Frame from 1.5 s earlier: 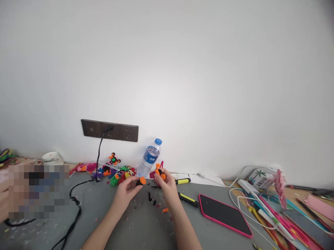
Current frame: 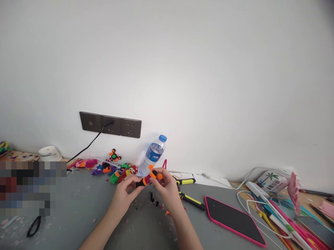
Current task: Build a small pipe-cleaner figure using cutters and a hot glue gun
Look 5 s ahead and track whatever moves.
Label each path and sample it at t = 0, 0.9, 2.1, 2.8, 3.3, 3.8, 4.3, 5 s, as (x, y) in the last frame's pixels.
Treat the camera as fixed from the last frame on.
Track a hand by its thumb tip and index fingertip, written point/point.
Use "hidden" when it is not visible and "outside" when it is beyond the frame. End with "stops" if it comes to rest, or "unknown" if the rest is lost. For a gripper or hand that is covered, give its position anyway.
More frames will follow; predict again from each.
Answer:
left hand: (142, 185)/(141, 184) (142, 185)/(141, 182) (137, 183)/(135, 180) (136, 182)/(132, 182) (136, 184)/(135, 181) (138, 185)/(136, 183) (136, 183)/(135, 179) (136, 183)/(134, 183)
right hand: (151, 176)/(152, 172) (151, 177)/(153, 174) (156, 179)/(156, 178) (152, 180)/(153, 181) (156, 176)/(155, 173) (157, 175)/(158, 176) stops

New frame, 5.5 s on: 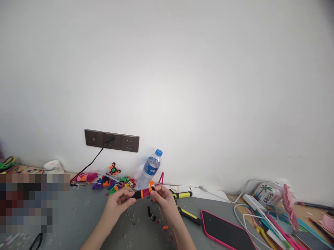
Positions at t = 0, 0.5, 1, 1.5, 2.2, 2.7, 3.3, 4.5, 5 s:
black, magenta and orange pipe-cleaner figure: (145, 192) (145, 193) (145, 193) (144, 193) (144, 192) (144, 192) (144, 192) (141, 186) (137, 182)
left hand: (135, 198)/(132, 198) (136, 200)/(132, 199) (135, 200)/(132, 199) (135, 197)/(132, 195) (134, 197)/(131, 191) (134, 196)/(132, 186) (135, 197)/(133, 191) (132, 191)/(131, 191) (133, 190)/(132, 189)
right hand: (152, 190)/(155, 193) (151, 191)/(155, 194) (151, 192)/(155, 195) (150, 192)/(154, 194) (150, 190)/(154, 193) (150, 190)/(154, 192) (150, 190)/(153, 193) (158, 182)/(150, 185) (142, 193)/(140, 189)

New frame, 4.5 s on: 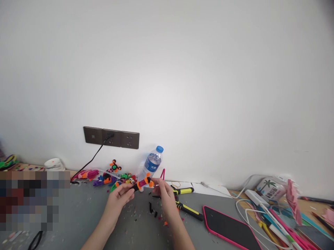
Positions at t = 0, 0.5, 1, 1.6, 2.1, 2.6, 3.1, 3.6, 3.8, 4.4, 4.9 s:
black, magenta and orange pipe-cleaner figure: (142, 183) (138, 179) (137, 180) (130, 175) (141, 182) (143, 186) (143, 186) (146, 189) stops
left hand: (133, 188)/(132, 188) (134, 187)/(133, 186) (133, 186)/(133, 187) (126, 185)/(127, 183) (132, 189)/(129, 187) (136, 190)/(132, 189) (131, 187)/(130, 184) (139, 193)/(137, 188) (137, 191)/(135, 185) (134, 190)/(131, 187) (135, 191)/(132, 192)
right hand: (159, 178)/(151, 181) (143, 190)/(141, 186) (144, 188)/(147, 194) (166, 177)/(162, 182) (163, 178)/(158, 179) (152, 183)/(151, 182) (153, 184)/(154, 184) (153, 182)/(152, 183) (152, 182)/(152, 179) (150, 185)/(150, 182) (150, 186)/(150, 184)

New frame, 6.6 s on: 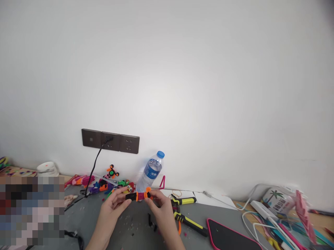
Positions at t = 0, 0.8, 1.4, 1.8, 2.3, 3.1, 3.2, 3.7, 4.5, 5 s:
left hand: (130, 197)/(128, 189) (134, 200)/(132, 193) (134, 201)/(131, 197) (131, 197)/(129, 193) (130, 196)/(127, 190) (132, 197)/(129, 195) (132, 197)/(129, 195) (133, 198)/(130, 197) (135, 198)/(132, 199) (138, 203)/(134, 201)

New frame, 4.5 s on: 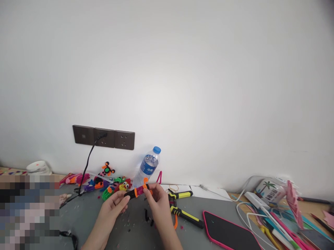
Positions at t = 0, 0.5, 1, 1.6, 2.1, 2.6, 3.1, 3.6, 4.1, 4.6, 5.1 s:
black, magenta and orange pipe-cleaner figure: (139, 191) (140, 192) (139, 194) (139, 194) (138, 193) (139, 197) (139, 201) (141, 198) (140, 197) (140, 197) (135, 194)
left hand: (130, 194)/(128, 196) (133, 199)/(130, 197) (132, 199)/(131, 199) (131, 199)/(130, 198) (130, 197)/(130, 192) (129, 198)/(127, 196) (131, 205)/(127, 204) (134, 206)/(133, 202) (133, 205)/(131, 202) (133, 202)/(132, 199) (125, 199)/(124, 199)
right hand: (145, 188)/(146, 190) (144, 189)/(148, 186) (143, 191)/(148, 193) (143, 191)/(149, 193) (143, 193)/(145, 189) (143, 198)/(150, 197) (143, 201)/(147, 199) (144, 196)/(147, 192) (140, 197)/(144, 196) (143, 198)/(146, 188) (143, 201)/(144, 185)

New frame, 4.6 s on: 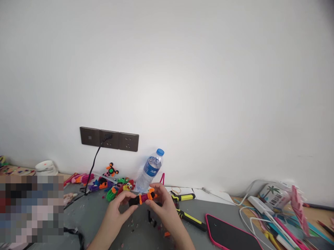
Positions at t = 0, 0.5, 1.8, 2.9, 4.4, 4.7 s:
black, magenta and orange pipe-cleaner figure: (144, 198) (139, 195) (145, 197) (145, 197) outside outside
left hand: (138, 203)/(136, 200) (129, 199)/(129, 200) (137, 201)/(137, 202) (137, 202)/(136, 200) (140, 231)/(138, 239) (146, 248)/outside
right hand: (147, 199)/(150, 189) (147, 203)/(147, 186) (149, 196)/(150, 193) (148, 198)/(150, 198) (155, 211)/(151, 209) (154, 215)/(149, 212)

